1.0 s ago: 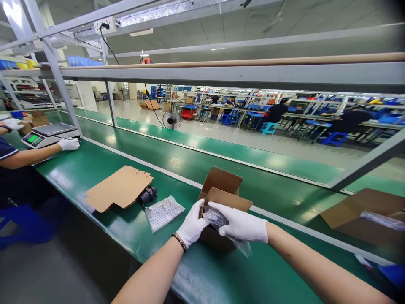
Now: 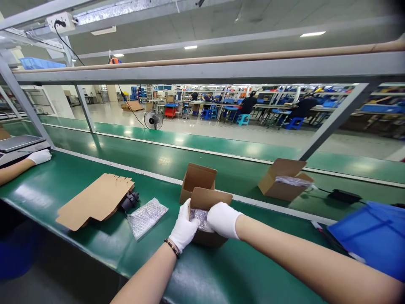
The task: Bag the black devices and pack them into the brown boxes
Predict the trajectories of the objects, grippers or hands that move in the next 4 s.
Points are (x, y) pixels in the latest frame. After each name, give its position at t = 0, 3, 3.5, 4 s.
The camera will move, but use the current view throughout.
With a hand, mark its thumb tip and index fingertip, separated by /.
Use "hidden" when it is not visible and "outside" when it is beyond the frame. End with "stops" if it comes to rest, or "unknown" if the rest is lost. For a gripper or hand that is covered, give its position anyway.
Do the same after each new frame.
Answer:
brown cardboard box: (209, 220) (173, 155) stops
bubble wrap bag: (202, 220) (173, 156) stops
black device with cable: hidden hidden (258, 251) (177, 241)
left hand: (196, 222)/(191, 200) (231, 231)/(232, 235) (213, 240)/(203, 220) (217, 268)/(217, 251)

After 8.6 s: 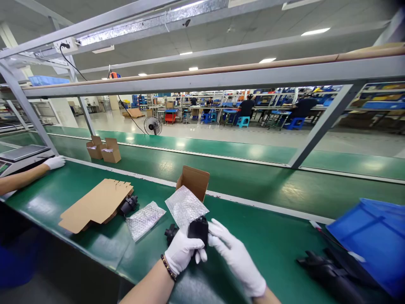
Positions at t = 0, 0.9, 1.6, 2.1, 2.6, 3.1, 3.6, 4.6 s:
black device with cable: (176, 235) (173, 232) (173, 232) (175, 228) (181, 222) (191, 230) (194, 233) (202, 243)
bubble wrap bag: (186, 208) (208, 215) (210, 221) (215, 245) (205, 231) (221, 245) (218, 250) (223, 250)
left hand: (205, 244)/(207, 235) (204, 241)/(203, 228) (193, 232)/(190, 225) (199, 230)/(190, 238) (187, 220)/(187, 229) (196, 246)/(191, 241) unknown

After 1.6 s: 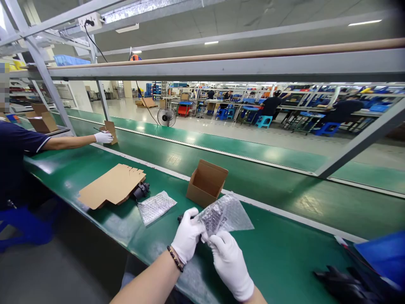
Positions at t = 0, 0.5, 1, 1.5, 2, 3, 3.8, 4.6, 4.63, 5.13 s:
brown cardboard box: (207, 184) (207, 184) (207, 184) (207, 184) (207, 184) (207, 184) (208, 185) (230, 216) stops
black device with cable: (185, 221) (187, 217) (194, 213) (203, 222) (205, 226) (215, 236) (228, 191) (219, 221) (221, 222) hidden
bubble wrap bag: (225, 216) (228, 240) (218, 225) (234, 241) (230, 245) (238, 246) (230, 213) (219, 213) (220, 212) (217, 214)
left hand: (206, 224)/(203, 217) (212, 223)/(201, 229) (201, 212)/(198, 220) (207, 238)/(202, 232) unknown
right hand: (213, 240)/(208, 245) (210, 243)/(206, 248) (203, 250)/(201, 251) (228, 235)/(235, 218) (227, 240)/(225, 216) (217, 243)/(220, 227) (230, 196)/(240, 185) (228, 221)/(214, 209) (229, 219)/(217, 212) (226, 223)/(222, 226)

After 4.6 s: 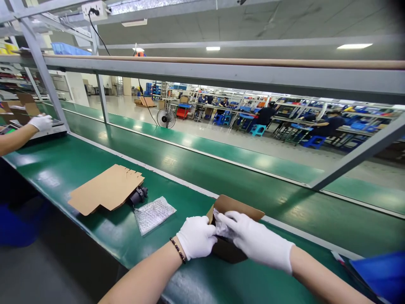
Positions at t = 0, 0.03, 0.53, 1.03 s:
brown cardboard box: (234, 230) (234, 228) (235, 228) (233, 187)
bubble wrap bag: (223, 225) (224, 224) (220, 226) (226, 188)
left hand: (215, 238)/(211, 236) (215, 239)/(211, 237) (221, 240)/(212, 234) (221, 242)/(221, 223)
right hand: (232, 235)/(217, 220) (233, 233)/(220, 223) (230, 237)/(226, 239) (232, 198)/(226, 195)

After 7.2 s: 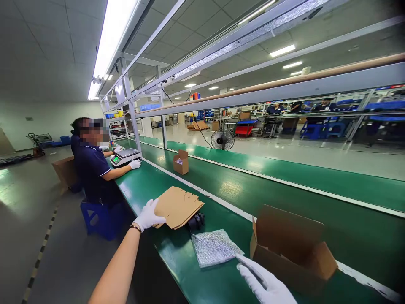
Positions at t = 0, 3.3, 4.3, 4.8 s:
brown cardboard box: (176, 206) outside (266, 239) (266, 239)
black device with cable: hidden (266, 197) (266, 197) (222, 175)
left hand: (165, 221)/(157, 200) (271, 279)/(256, 248) unknown
right hand: (239, 266)/(235, 256) outside (250, 189)/(252, 178) (225, 190)/(223, 180)

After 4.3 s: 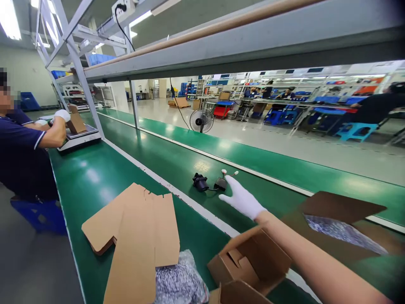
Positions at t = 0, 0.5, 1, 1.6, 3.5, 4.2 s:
black device with cable: (201, 182) (195, 183) (390, 299) hidden outside hidden
right hand: (225, 195)/(228, 179) (195, 190)/(195, 178) outside/(398, 262) unknown

